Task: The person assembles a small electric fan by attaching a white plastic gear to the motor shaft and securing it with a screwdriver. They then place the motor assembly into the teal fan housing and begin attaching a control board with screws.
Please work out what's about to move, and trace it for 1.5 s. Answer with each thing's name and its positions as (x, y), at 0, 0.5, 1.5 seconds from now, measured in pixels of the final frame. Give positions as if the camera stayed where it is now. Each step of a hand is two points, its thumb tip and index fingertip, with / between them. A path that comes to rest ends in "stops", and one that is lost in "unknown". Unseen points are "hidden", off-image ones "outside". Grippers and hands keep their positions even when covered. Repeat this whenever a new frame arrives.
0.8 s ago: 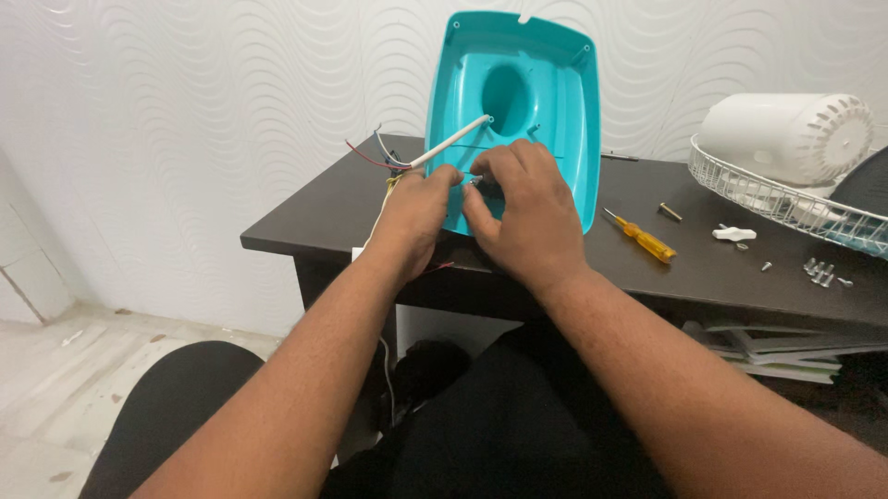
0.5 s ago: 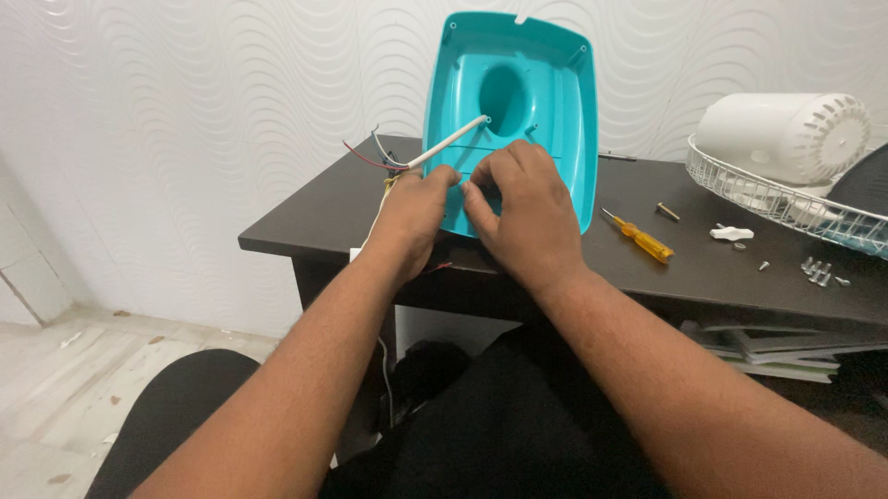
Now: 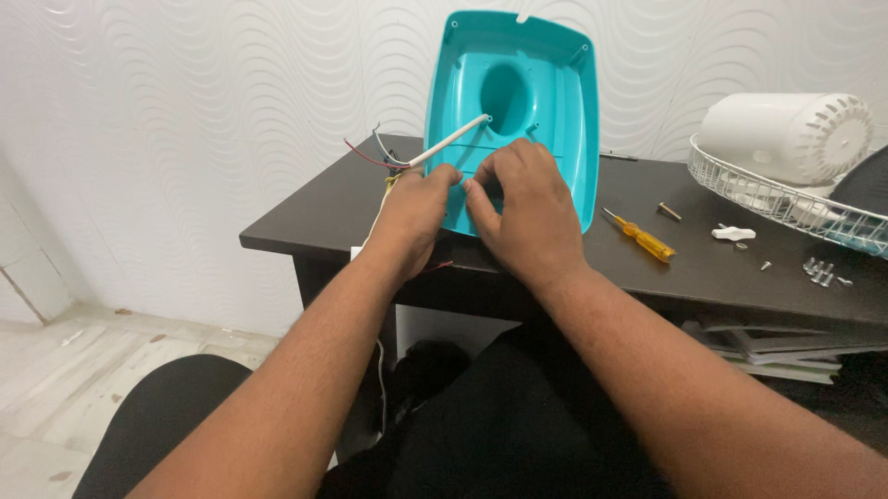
right hand: (469, 189)/(484, 180) (468, 189)/(482, 181) (547, 173)/(556, 170)

